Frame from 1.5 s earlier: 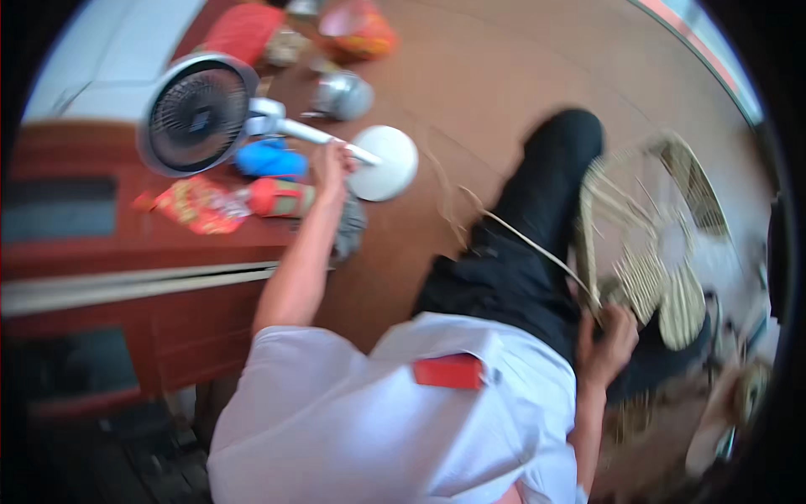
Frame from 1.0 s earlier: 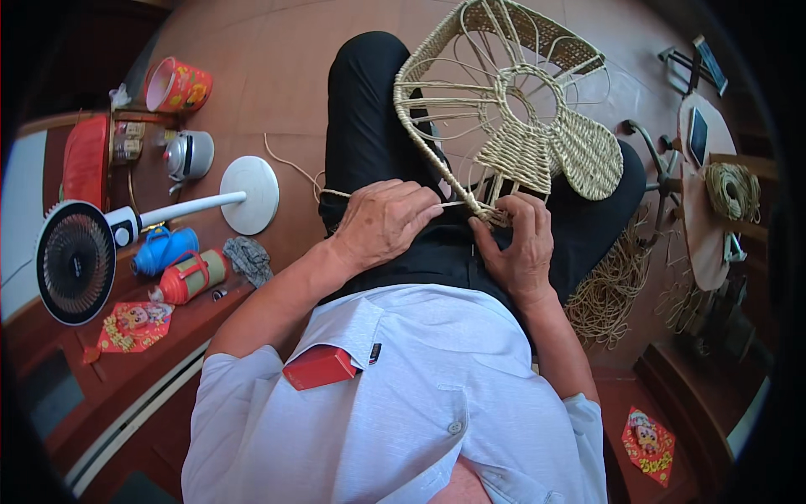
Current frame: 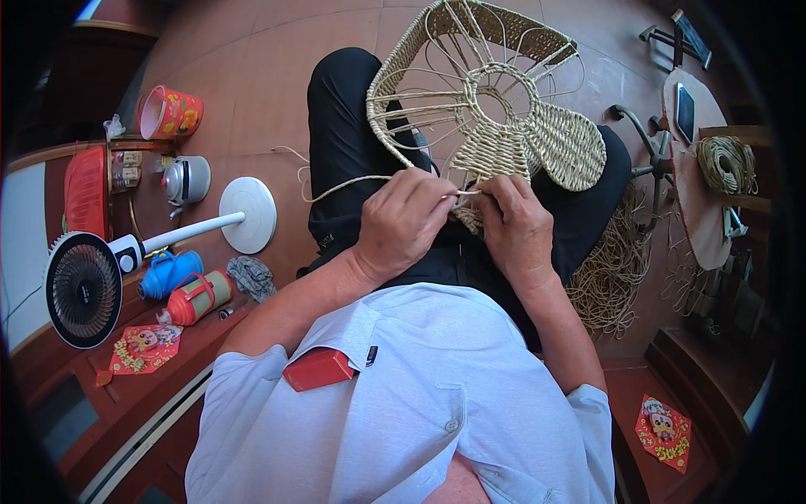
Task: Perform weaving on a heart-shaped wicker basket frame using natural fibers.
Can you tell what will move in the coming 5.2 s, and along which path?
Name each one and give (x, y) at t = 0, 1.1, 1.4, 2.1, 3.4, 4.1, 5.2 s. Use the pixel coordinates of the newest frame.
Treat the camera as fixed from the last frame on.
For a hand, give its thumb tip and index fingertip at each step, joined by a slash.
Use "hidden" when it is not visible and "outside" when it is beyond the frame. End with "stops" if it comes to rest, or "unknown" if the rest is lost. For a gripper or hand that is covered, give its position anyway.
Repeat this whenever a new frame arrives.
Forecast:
partly woven wicker basket frame: (485, 108) (489, 113) (491, 111) (497, 106) (520, 121) (520, 121) (523, 127)
natural fiber weaving cord: (346, 184) (365, 167) (361, 173) (374, 170) (464, 214) stops
left hand: (451, 204)/(450, 195) (472, 217)/(484, 214) (471, 203)/(481, 208) (442, 202)/(444, 193) (459, 196)/(468, 197) (453, 190)/(463, 192) (455, 191)/(468, 194)
right hand: (479, 195)/(488, 193) (494, 207)/(496, 192) (500, 193)/(502, 181) (457, 201)/(460, 201) (533, 364)/(535, 362) (453, 348)/(474, 324) (442, 366)/(440, 365)

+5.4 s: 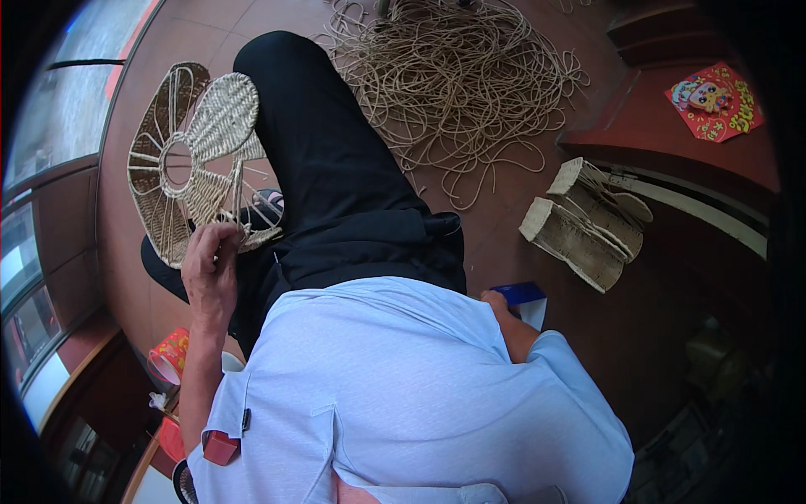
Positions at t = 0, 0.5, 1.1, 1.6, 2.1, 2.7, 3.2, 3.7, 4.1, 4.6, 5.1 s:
natural fiber weaving cord: (261, 236) (286, 172) (285, 174) (270, 180) (354, 130) (524, 94) (527, 102) (309, 148) (291, 131) (413, 95) (501, 78)
left hand: (231, 240)/(231, 232) (247, 231)/(243, 223) (256, 212)/(252, 210) (271, 224)/(261, 212) (277, 208)/(267, 208) (268, 205)/(254, 207) (261, 208)/(253, 211) (268, 202)/(260, 210) (276, 205)/(270, 204) (287, 187)/(275, 189) (254, 195)/(247, 205)
right hand: (483, 303)/(481, 301) (488, 238)/(488, 237) (282, 180)/(280, 172) (269, 189)/(276, 191) (403, 92)/(404, 76) (712, 75)/(715, 87) unknown

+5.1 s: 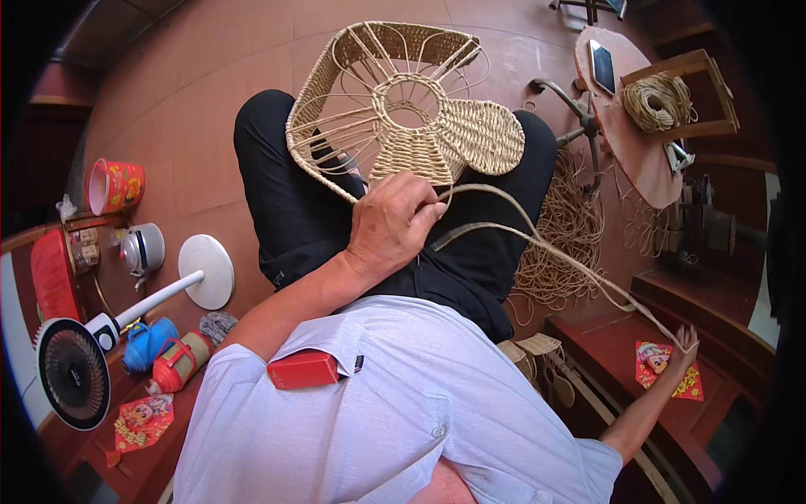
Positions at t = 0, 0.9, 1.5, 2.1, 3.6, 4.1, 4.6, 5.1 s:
natural fiber weaving cord: (554, 252) (504, 212) (502, 211) (486, 216) (479, 236) (485, 238) (483, 236) (474, 228)
left hand: (441, 208)/(427, 205) (419, 196)/(414, 190) (413, 210)/(433, 169) (369, 196)/(372, 182) (348, 161)/(344, 158) (381, 194)/(367, 189) (368, 211)/(358, 210) (349, 222)/(352, 214)
right hand: (690, 326)/(687, 320) (428, 211)/(433, 194) (423, 209)/(418, 197) (447, 214)/(444, 200) (395, 238)/(393, 213) (396, 237)/(392, 214) (395, 235)/(392, 211) (367, 243)/(372, 231)

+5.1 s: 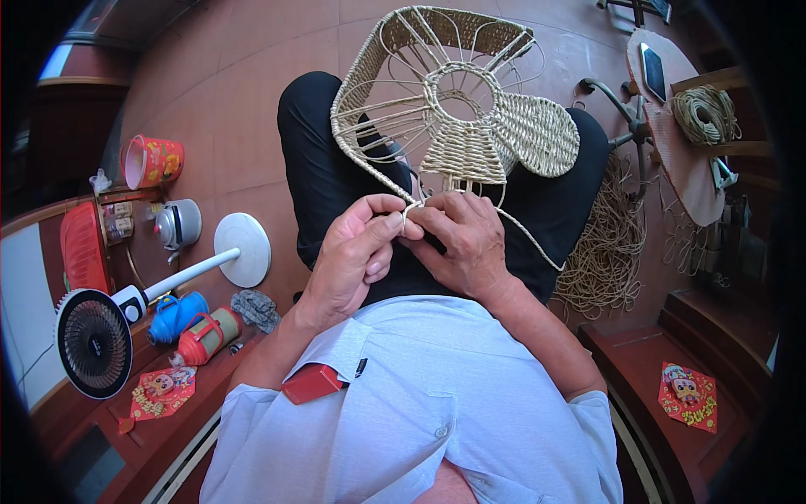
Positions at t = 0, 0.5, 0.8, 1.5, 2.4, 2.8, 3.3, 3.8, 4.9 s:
natural fiber weaving cord: (523, 229) (287, 202) (348, 198) (318, 254) (371, 229) (354, 203) (354, 200) (358, 207) (508, 213)
left hand: (394, 212)/(398, 205) (132, 202)/(142, 208) (260, 163)/(260, 154) (112, 170)/(110, 175) (439, 202)/(436, 195) (452, 232)/(452, 215) (458, 236)/(459, 217) (459, 235)/(458, 213) (479, 229)/(472, 213)
right hand: (412, 236)/(418, 223) (411, 233)/(430, 232) (421, 231)/(436, 229) (452, 222)/(458, 217) (449, 185)/(450, 172) (492, 218)/(512, 187) (456, 206)/(463, 178) (459, 198)/(469, 168) (541, 222)/(539, 216)

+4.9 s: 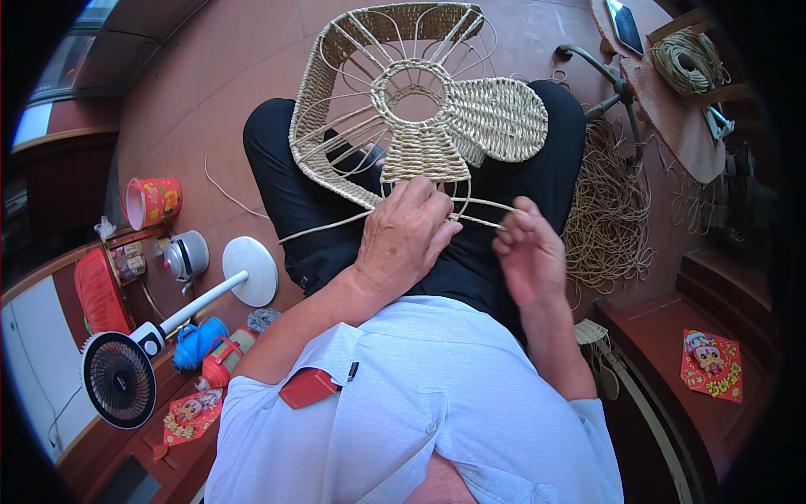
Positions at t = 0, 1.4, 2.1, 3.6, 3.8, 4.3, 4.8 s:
natural fiber weaving cord: (485, 204) (517, 187) (592, 239) (512, 203) (513, 207) (519, 209) (435, 207)
left hand: (454, 227)/(443, 212) (458, 223)/(447, 213) (475, 208)/(462, 204) (421, 201)/(429, 177) (419, 206)/(437, 164) (424, 209)/(458, 173) (381, 216)/(382, 206)
right hand: (520, 209)/(519, 203) (461, 199)/(453, 177) (724, 322)/(724, 320) (435, 202)/(425, 206) (439, 200)/(426, 198) (450, 198)/(449, 184) (445, 227)/(447, 205)

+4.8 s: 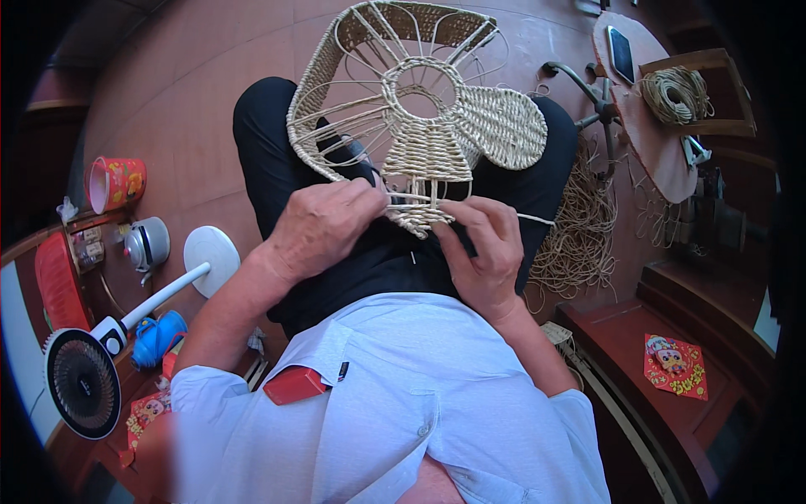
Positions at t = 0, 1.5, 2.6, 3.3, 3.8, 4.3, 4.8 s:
natural fiber weaving cord: (435, 205) (320, 202) (289, 136) (297, 151) (300, 155) (215, 194) (309, 241)
left hand: (377, 210)/(381, 201) (250, 198)/(265, 179) (335, 195)/(333, 171) (373, 184)/(369, 166) (373, 187)/(373, 151) (66, 210)/(75, 193) (112, 166)/(111, 150)
right hand: (441, 226)/(447, 205) (384, 223)/(385, 206) (398, 200)/(408, 197) (397, 218)/(394, 202) (397, 217)/(400, 190) (368, 229)/(378, 214) (413, 198)/(426, 197)

